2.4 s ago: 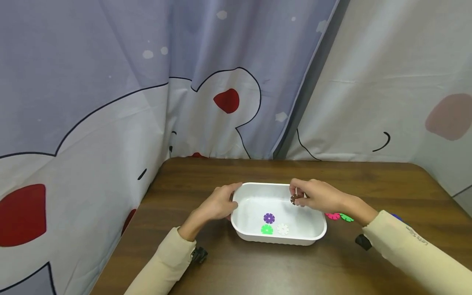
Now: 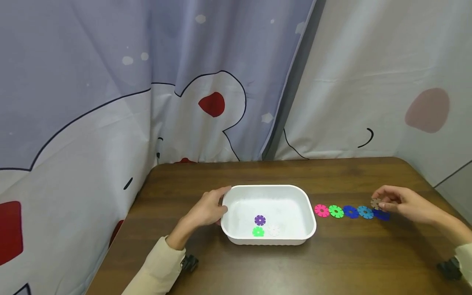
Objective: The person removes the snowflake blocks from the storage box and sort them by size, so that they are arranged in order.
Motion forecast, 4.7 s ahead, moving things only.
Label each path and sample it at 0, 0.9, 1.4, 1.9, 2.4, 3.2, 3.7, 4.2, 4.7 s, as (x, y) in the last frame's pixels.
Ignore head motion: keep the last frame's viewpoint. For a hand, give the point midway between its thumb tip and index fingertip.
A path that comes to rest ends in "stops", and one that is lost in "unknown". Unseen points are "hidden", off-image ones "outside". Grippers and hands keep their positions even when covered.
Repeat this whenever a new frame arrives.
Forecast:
brown snowflake block: (375, 203) (395, 211) (395, 213) (393, 216) stops
right hand: (372, 201) (391, 209) (389, 211) (377, 199) (346, 195) (287, 203) (271, 223) (268, 229) (269, 228)

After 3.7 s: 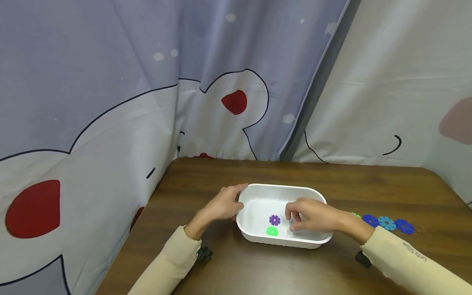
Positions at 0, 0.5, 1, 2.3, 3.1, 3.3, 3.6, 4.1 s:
white snowflake block: (288, 231) (288, 231) (288, 230) (326, 203) (355, 205) (360, 206) (372, 207) (396, 211)
right hand: (287, 224) (284, 230) (285, 228) (320, 203) (350, 204) (354, 204) (366, 205) (389, 209)

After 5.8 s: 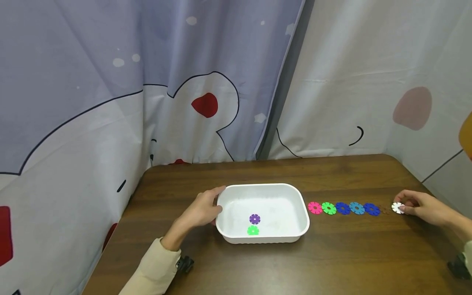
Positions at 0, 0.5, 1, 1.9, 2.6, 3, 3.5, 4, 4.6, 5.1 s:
right hand: (392, 206) (390, 207) (390, 204) (363, 186) (317, 183) (301, 186) (278, 193) (260, 196) (250, 212) (252, 218)

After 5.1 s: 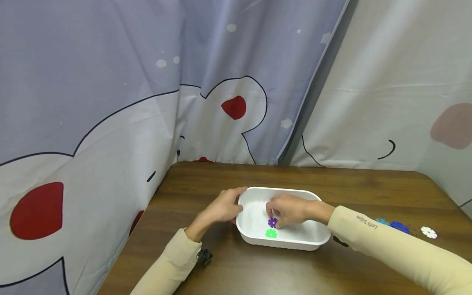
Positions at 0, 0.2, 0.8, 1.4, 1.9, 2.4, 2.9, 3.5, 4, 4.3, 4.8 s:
purple snowflake block: (273, 222) (273, 221) (277, 219) (290, 209) (305, 204) (320, 203) (339, 204) (367, 207) (390, 212) (404, 214) (422, 217)
right hand: (271, 221) (271, 221) (275, 216) (287, 207) (301, 203) (315, 202) (333, 202) (360, 205) (385, 210) (398, 212) (418, 215)

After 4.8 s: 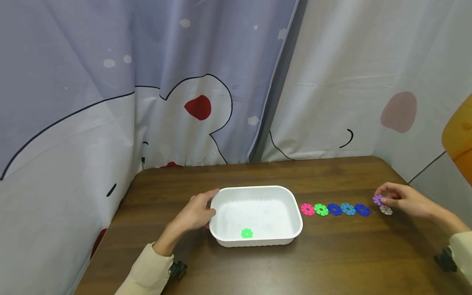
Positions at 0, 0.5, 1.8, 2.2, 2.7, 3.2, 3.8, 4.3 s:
purple snowflake block: (378, 199) (388, 202) (398, 211) stops
right hand: (375, 197) (384, 201) (394, 206) (388, 200) (363, 190) (328, 187) (292, 187) (265, 197)

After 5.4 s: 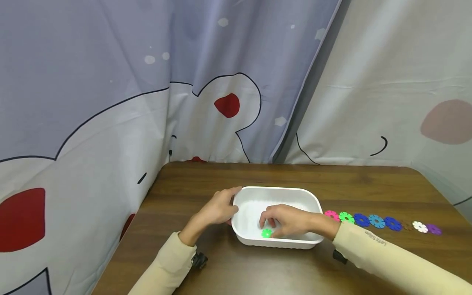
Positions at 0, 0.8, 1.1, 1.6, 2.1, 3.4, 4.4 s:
small green snowflake block: (267, 233) (270, 232) (278, 218) (308, 204) (338, 203) (404, 210) (442, 221)
right hand: (264, 231) (268, 229) (275, 217) (304, 205) (332, 202) (400, 207) (438, 218)

